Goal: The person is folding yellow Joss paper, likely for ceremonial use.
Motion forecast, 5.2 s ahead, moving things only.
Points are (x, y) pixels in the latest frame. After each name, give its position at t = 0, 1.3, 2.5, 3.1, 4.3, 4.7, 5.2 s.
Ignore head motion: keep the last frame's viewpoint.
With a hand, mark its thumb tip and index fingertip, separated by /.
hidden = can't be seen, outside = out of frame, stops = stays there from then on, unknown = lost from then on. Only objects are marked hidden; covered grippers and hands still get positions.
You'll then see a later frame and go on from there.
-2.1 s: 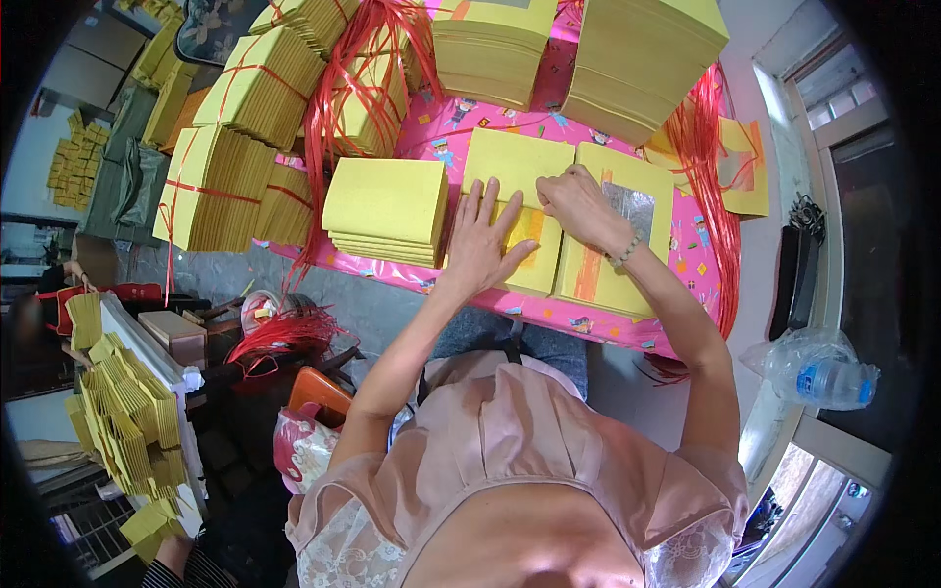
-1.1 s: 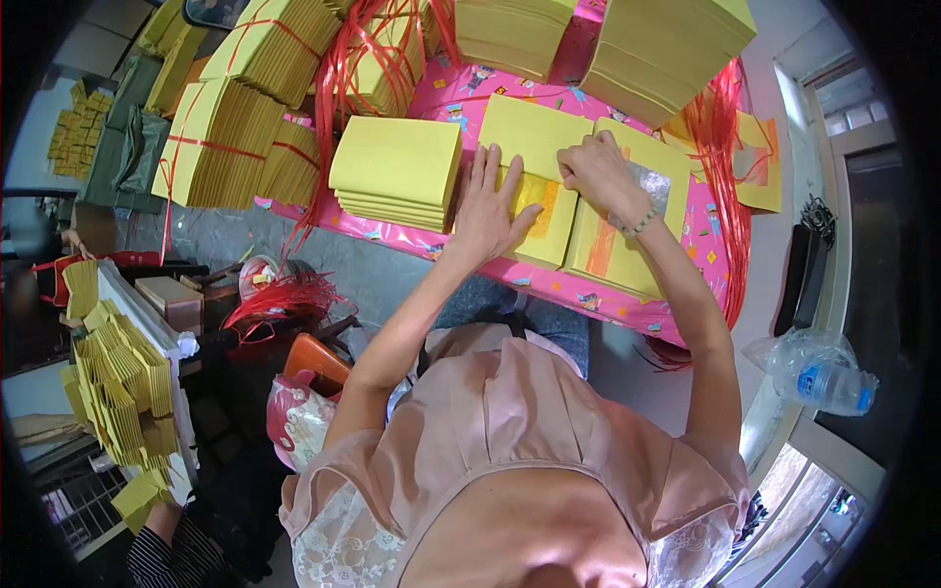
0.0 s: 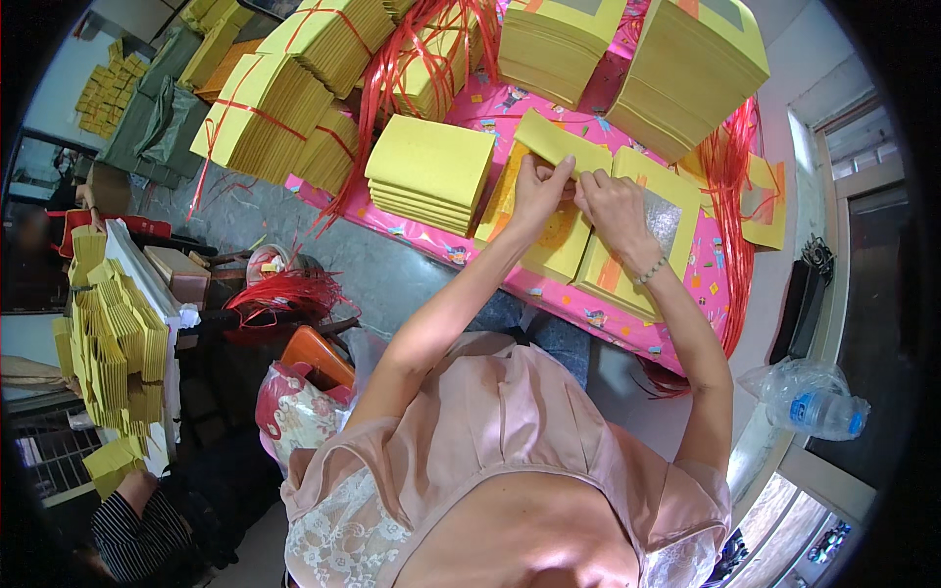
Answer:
yellow joss paper with gold foil: (562, 148) (431, 165) (430, 172) (438, 173) (437, 166) (431, 162) (431, 162)
yellow joss paper with gold foil: (547, 232) (547, 232) (547, 232) (547, 232) (537, 199) stops
left hand: (568, 161)/(552, 156) (471, 231)/(451, 203) (445, 223)/(427, 191) (446, 188)/(436, 161) (444, 176)/(443, 157) (467, 235)/(467, 224) (490, 243)/(489, 244)
right hand: (579, 189)/(591, 191) (454, 135)/(453, 135) (453, 149)/(455, 139) (451, 150)/(454, 140) (536, 263)/(539, 231) (540, 257)/(543, 242) (542, 248)/(544, 244)

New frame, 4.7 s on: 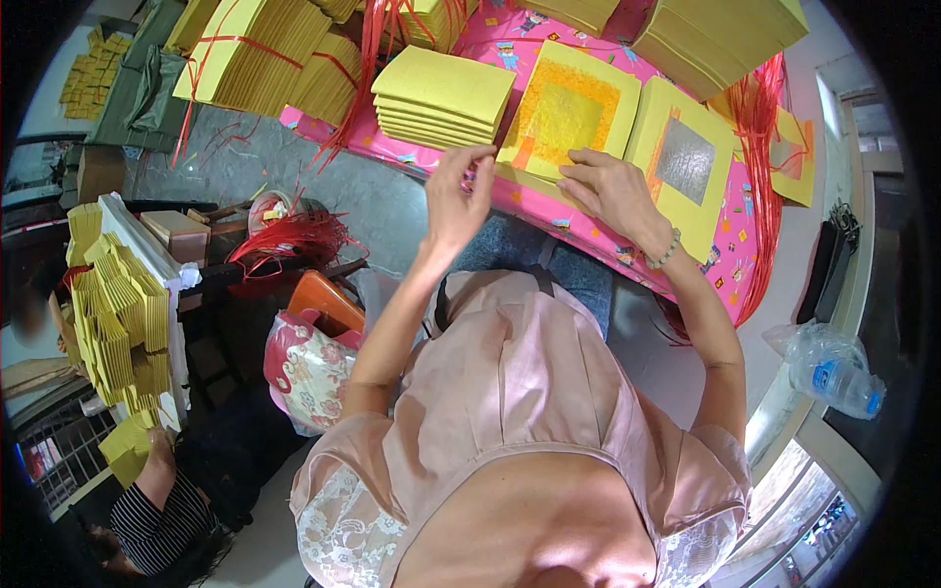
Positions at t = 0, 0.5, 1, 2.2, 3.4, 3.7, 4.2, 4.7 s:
yellow joss paper with gold foil: (569, 118) (568, 119) (568, 119) (579, 91) (583, 88) stops
left hand: (487, 161)/(486, 149) (510, 171)/(508, 173) (510, 171)/(508, 175) (574, 161)/(590, 127) (598, 142)/(601, 98) (597, 145)/(598, 101) (597, 152)/(596, 106) unknown

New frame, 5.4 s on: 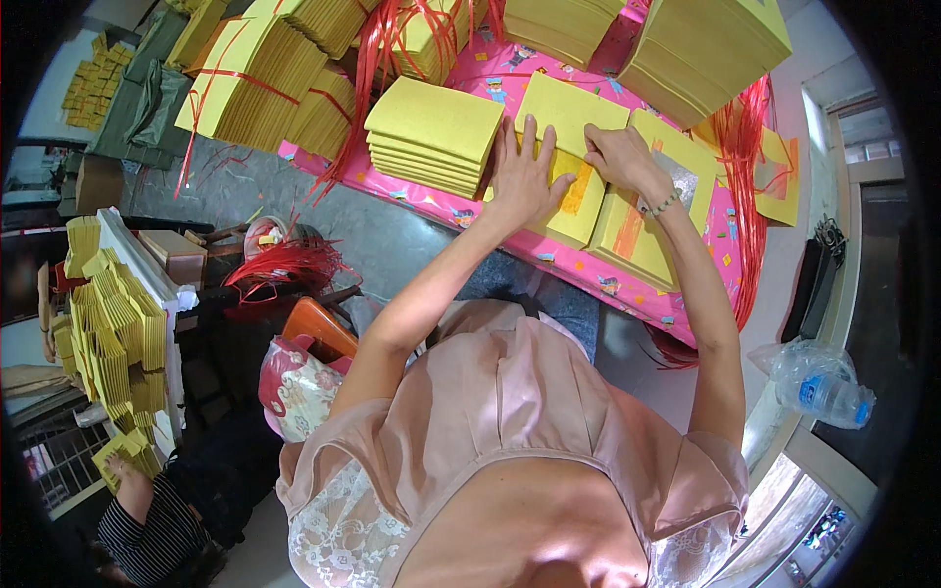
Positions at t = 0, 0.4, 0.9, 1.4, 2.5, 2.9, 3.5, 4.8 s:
yellow joss paper with gold foil: (570, 118) (570, 116) (570, 112) (571, 104) (435, 113) (436, 126) (442, 128) (449, 114)
left hand: (571, 178)/(547, 126) (573, 176)/(557, 128) (574, 174)/(562, 128) (580, 116)/(529, 96) (397, 118)/(373, 112) (400, 132)/(379, 127) (413, 137)/(406, 106) (460, 118)/(455, 93)
right hand: (587, 156)/(596, 148) (585, 155)/(595, 147) (583, 154)/(597, 141) (590, 143)/(599, 144) (466, 88)/(474, 88) (465, 101)/(472, 101) (463, 107)/(471, 101) (666, 248)/(669, 236)

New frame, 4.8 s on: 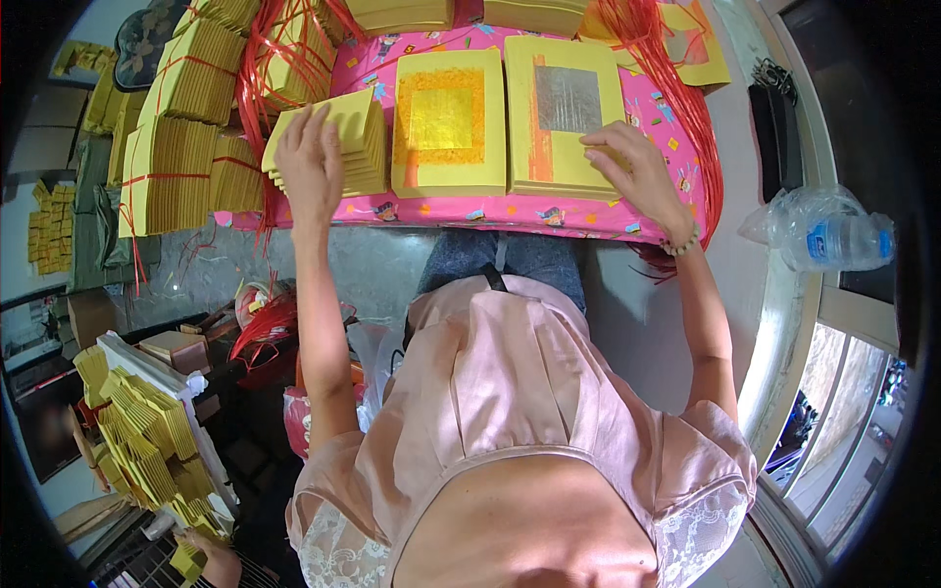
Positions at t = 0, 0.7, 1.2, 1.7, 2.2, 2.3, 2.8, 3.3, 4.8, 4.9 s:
yellow joss paper with silver foil: (565, 112) (565, 112) (565, 112) (565, 112) (565, 111) (564, 111) (566, 111) (565, 109) (564, 73) (563, 73)
left hand: (336, 127)/(326, 107) (536, 189)/(513, 140) (531, 191)/(516, 146) (529, 192)/(522, 148) (526, 190)/(525, 159) (526, 190)/(525, 158) (530, 189)/(526, 158) (534, 189)/(527, 157) (583, 134)/(581, 80) (583, 133)/(581, 80)
right hand: (591, 156)/(591, 143) (607, 196)/(629, 130) (611, 198)/(628, 138) (613, 193)/(630, 130) (583, 191)/(580, 161) (583, 189)/(580, 164) (583, 178)/(583, 171) (586, 176)/(582, 169) (570, 49)/(569, 42) (568, 49)/(567, 42)

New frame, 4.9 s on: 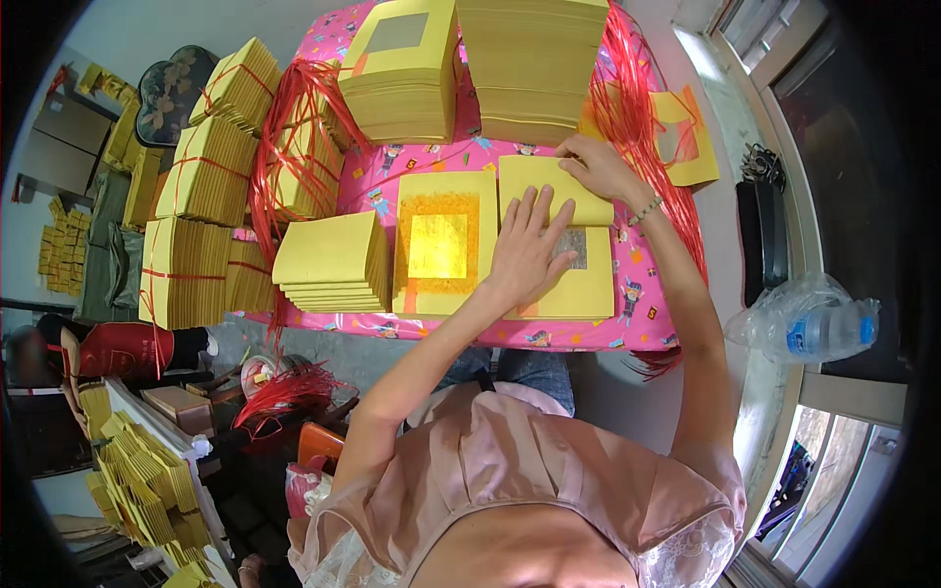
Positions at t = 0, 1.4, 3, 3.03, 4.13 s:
yellow joss paper with silver foil: (556, 190) (554, 192) (553, 186) (553, 186) (643, 268)
left hand: (572, 254)/(570, 202) (569, 260)/(565, 211) (553, 223)/(563, 190) (552, 223)/(563, 190) (547, 318)/(557, 279)
right hand: (562, 163)/(561, 153) (573, 260)/(574, 215) (587, 225)/(580, 207) (589, 224)/(582, 205) (678, 282)/(683, 263)

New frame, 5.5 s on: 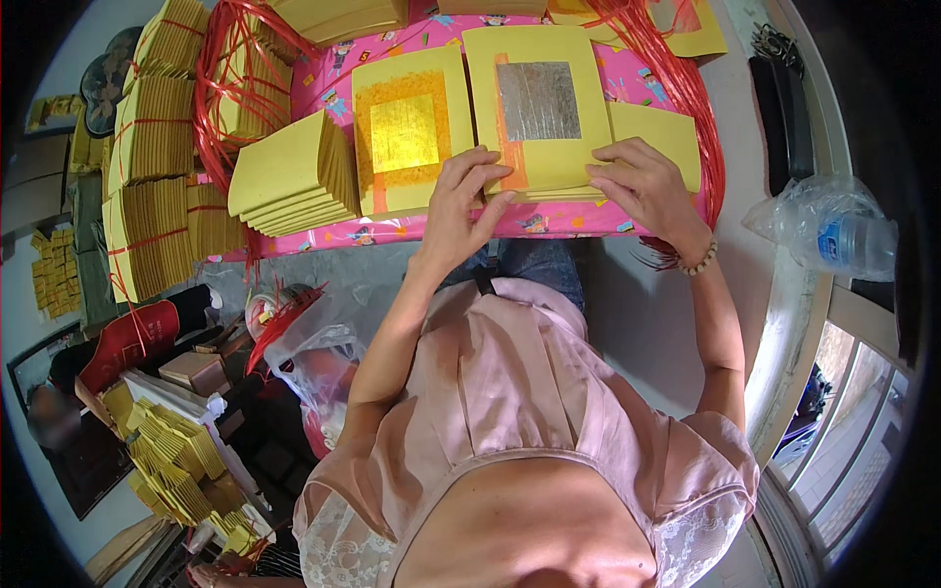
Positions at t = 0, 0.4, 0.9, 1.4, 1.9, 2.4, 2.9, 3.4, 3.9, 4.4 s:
yellow joss paper with silver foil: (540, 110) (534, 111) (532, 110) (533, 110) (533, 112) (535, 107) (533, 94) (529, 46) stops
left hand: (509, 197)/(504, 171) (509, 192)/(504, 174) (509, 189)/(503, 174) (509, 190)/(503, 175) (508, 192)/(501, 175) (509, 186)/(503, 172) (506, 165)/(500, 157) (545, 147)/(545, 94) (559, 122)/(554, 63) (560, 124)/(553, 68)
right hand: (600, 186)/(600, 173) (602, 184)/(598, 173) (602, 182)/(598, 173) (602, 182)/(598, 173) (602, 182)/(598, 173) (602, 180)/(599, 171) (584, 178)/(583, 157) (573, 61)/(574, 55) (543, 25)/(545, 24) (536, 32)/(530, 29)

